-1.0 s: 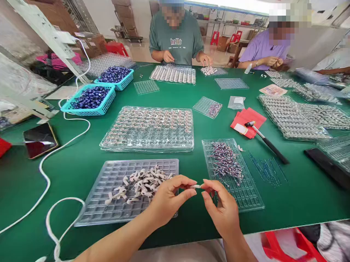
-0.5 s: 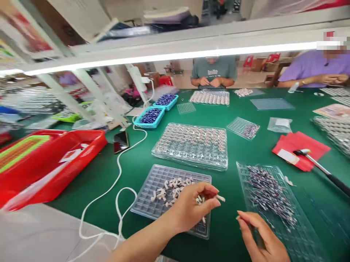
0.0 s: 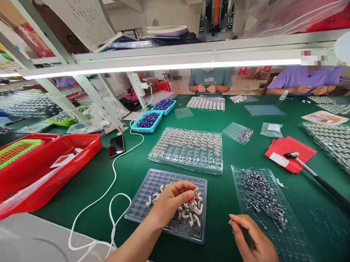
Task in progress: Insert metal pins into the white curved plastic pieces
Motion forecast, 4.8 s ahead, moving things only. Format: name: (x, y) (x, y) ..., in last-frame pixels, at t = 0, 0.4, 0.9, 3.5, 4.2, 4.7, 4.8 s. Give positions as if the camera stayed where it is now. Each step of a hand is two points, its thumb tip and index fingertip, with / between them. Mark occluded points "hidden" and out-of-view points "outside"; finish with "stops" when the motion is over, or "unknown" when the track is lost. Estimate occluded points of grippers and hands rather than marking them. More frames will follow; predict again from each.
white curved plastic piece: (195, 192) (217, 205) (228, 221) hidden hidden hidden hidden
white curved plastic piece: hidden hidden hidden hidden (227, 218) (220, 224) (219, 222)
left hand: (195, 192)/(197, 191) (219, 209)/(217, 207) (225, 223)/(228, 221) (180, 144)/(178, 142) (231, 217)/(230, 214) (229, 221)/(231, 224) (230, 222)/(231, 222)

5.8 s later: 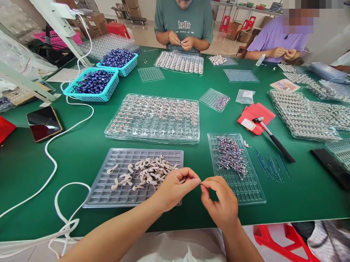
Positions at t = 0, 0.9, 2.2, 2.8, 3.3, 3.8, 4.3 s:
white curved plastic piece: (183, 180) hidden hidden (194, 179) (198, 177) stops
thin wire pin: (201, 183) (202, 183) (205, 187) (207, 181) stops
left hand: (201, 181)/(198, 186) (197, 178)/(194, 183) (200, 189)/(199, 194) (199, 184)/(204, 178) (202, 182)/(204, 175) (200, 183)/(205, 177) (197, 181)/(203, 177)
right hand: (205, 187)/(202, 186) (209, 185)/(208, 189) (209, 186)/(209, 191) (215, 183)/(214, 185) (217, 182)/(215, 182) (216, 182)/(214, 185) (214, 182)/(212, 185)

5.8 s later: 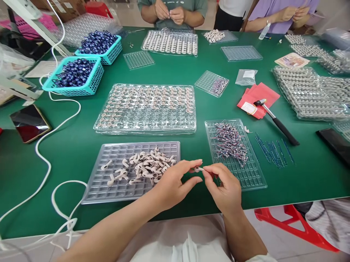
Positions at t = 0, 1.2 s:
left hand: (196, 176)/(203, 164) (198, 175)/(203, 173)

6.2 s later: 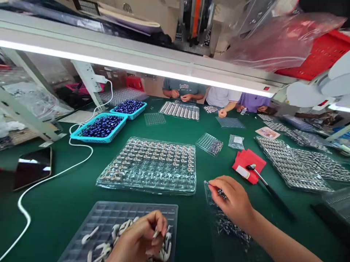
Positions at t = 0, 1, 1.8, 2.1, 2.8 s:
thin wire pin: (220, 193) outside (182, 253) stops
left hand: (155, 237)/(157, 237) (180, 259)/outside (178, 250)/(174, 255) stops
right hand: (214, 186)/(210, 186) outside outside outside outside

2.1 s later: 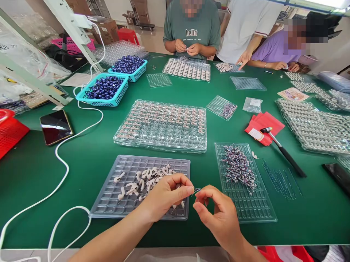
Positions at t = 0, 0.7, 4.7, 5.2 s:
right hand: (195, 204)/(197, 203) (203, 198)/(201, 204) unknown

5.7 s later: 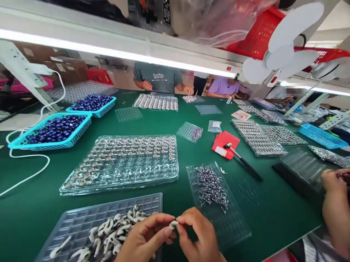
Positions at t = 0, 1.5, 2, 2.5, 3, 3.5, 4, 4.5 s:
white curved plastic piece: hidden (172, 233) (158, 216) (157, 222) (161, 226) (160, 229) (157, 233) (160, 231)
thin wire pin: hidden hidden (175, 233) (173, 227) (175, 230) (174, 233) (174, 241) (174, 240)
left hand: (174, 230)/(175, 224) (175, 232)/(177, 235) (163, 216)/(169, 220) (167, 229)/(170, 223) (172, 228)/(172, 237) (171, 230)/(169, 243) (168, 238)/(162, 248) (172, 241)/(172, 240)
right hand: (182, 228)/(177, 226) (225, 217)/(224, 221) (187, 240)/(182, 234) (182, 233)/(179, 222) (181, 235)/(175, 232) (180, 235)/(176, 239) (184, 238)/(184, 247) (185, 239)/(184, 246)

